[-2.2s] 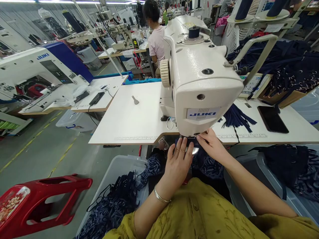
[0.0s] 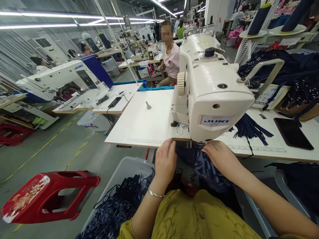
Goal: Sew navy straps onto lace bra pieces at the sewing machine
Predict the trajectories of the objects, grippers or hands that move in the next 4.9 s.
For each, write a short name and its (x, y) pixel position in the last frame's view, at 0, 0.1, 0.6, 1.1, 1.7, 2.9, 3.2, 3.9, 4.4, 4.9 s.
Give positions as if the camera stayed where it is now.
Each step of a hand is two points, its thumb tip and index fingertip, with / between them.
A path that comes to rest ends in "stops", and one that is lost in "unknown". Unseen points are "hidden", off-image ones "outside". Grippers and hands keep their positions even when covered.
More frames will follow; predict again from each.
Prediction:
navy patterned lace bra piece: (202, 165) (209, 170) (213, 173) (213, 171) (213, 169) (211, 167) (210, 167) stops
left hand: (173, 152)/(176, 143) (187, 161)/(194, 152) (197, 165)/(204, 154) (192, 161)/(201, 150) (192, 160)/(202, 149) (192, 161)/(202, 150) (193, 164)/(199, 162) (203, 159)/(205, 152) (208, 158)/(206, 148) (208, 159)/(206, 149)
right hand: (203, 150)/(204, 154) (203, 148)/(204, 152) (207, 145)/(207, 146) (207, 141)/(208, 141) (207, 141)/(207, 140) unknown

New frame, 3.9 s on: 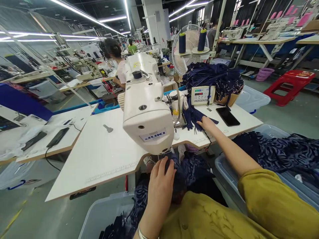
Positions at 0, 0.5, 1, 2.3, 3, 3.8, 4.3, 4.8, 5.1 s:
navy patterned lace bra piece: (178, 173) (179, 173) (178, 174) (179, 172) (179, 172) (180, 169) (183, 167) stops
navy strap with metal slider: hidden (204, 122) (202, 122) (180, 147) (178, 149) (174, 154) hidden hidden hidden
left hand: (173, 170)/(173, 161) (176, 167)/(172, 158) (176, 168)/(172, 158) (172, 176)/(177, 168) (172, 177)/(176, 166) (177, 172)/(176, 160) (178, 169)/(174, 156) stops
right hand: (198, 122)/(200, 121) (203, 119)/(204, 122) (199, 119)/(201, 123) (172, 152)/(174, 151) (172, 152)/(173, 150) (172, 147)/(170, 146) (168, 144)/(164, 140) (167, 145)/(162, 138) (165, 145)/(160, 134)

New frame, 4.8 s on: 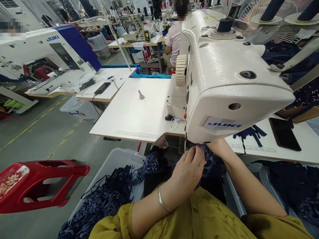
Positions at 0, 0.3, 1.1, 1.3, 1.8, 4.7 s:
navy patterned lace bra piece: (210, 163) (209, 162) (209, 160) (209, 160) (208, 161) (198, 186)
left hand: (204, 163)/(204, 149) (204, 163)/(204, 150) (202, 160)/(202, 147) (204, 160)/(201, 147) (203, 162)/(200, 148) (160, 172)/(148, 176)
right hand: (198, 133)/(194, 124) (197, 132)/(195, 119) (196, 130)/(194, 118) (196, 128)/(193, 116) (198, 133)/(195, 128) outside

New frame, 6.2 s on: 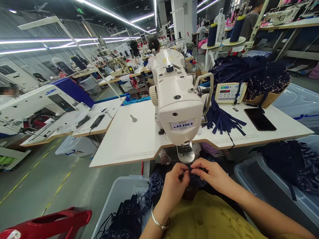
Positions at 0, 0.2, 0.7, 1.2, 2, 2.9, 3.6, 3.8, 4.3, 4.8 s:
navy patterned lace bra piece: (194, 181) (192, 187) (193, 182) (193, 182) (194, 176) (197, 181) (197, 180) (196, 179) (196, 180) (197, 177)
navy strap with metal slider: (190, 169) (188, 173) (190, 170) (191, 173) (196, 169) (207, 169) (197, 159) (196, 159) (204, 165) (202, 159)
left hand: (186, 172)/(188, 173) (185, 174)/(186, 175) (186, 175)/(190, 173) (188, 177)/(192, 173) (193, 180)/(190, 178) (192, 176)/(192, 179) (193, 173)/(193, 172) (192, 172)/(191, 172) (191, 173)/(191, 171) (193, 170)/(190, 170)
right hand: (192, 171)/(190, 171) (190, 177)/(188, 178) (191, 170)/(189, 173) (194, 175)/(192, 178) (195, 171)/(191, 166) (195, 173)/(196, 172) (195, 162)/(193, 166) (193, 164)/(190, 165) (197, 169)/(196, 172) (195, 164)/(194, 165)

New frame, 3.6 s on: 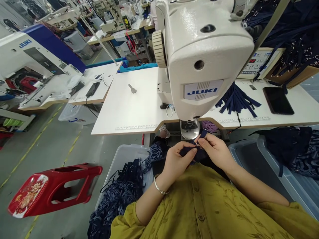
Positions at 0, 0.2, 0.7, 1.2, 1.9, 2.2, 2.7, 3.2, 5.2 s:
navy patterned lace bra piece: (198, 155) (198, 154) (198, 156) (199, 153) (197, 145) (199, 145) (202, 143) (203, 141) (184, 152)
navy strap with metal slider: (202, 136) (201, 136) (210, 143) (207, 137) (197, 124) (197, 123) (194, 125) (191, 124) hidden
left hand: (196, 149)/(195, 148) (194, 148)/(193, 148) (194, 149)/(193, 147) (195, 146)/(191, 146) (188, 143)/(191, 134) (192, 145)/(196, 136) (193, 139)/(195, 130) (194, 137)/(194, 126) (154, 144)/(158, 144)
right hand: (199, 139)/(195, 143) (197, 140)/(193, 141) (200, 146)/(199, 148) (199, 141)/(197, 141) (193, 129)/(197, 125) (193, 128)/(196, 124) (195, 118)/(195, 120) (194, 117)/(193, 116) (190, 144)/(189, 148)

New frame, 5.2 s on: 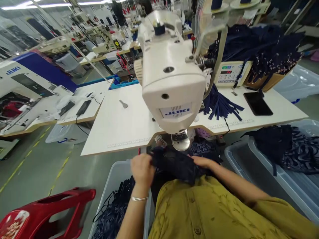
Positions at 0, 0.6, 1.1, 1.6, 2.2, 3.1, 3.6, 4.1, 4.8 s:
navy patterned lace bra piece: (178, 165) (202, 159) (197, 158) (198, 160) (189, 157) (191, 149) (192, 149) (190, 149) (193, 151)
left hand: (148, 160)/(151, 160) (188, 156)/(188, 156) (191, 160)/(189, 156) (199, 171)/(191, 154) (179, 151)/(188, 143) (178, 148)/(183, 137) (179, 148)/(183, 137) (178, 147)/(181, 138) (184, 152)/(183, 138)
right hand: (185, 155)/(184, 159) (198, 135)/(202, 148) (191, 138)/(192, 145) (189, 162)/(189, 165) (186, 133)/(185, 132) (184, 128)/(185, 131) (185, 129)/(186, 133) (184, 129)/(186, 133) (185, 129)/(184, 129)

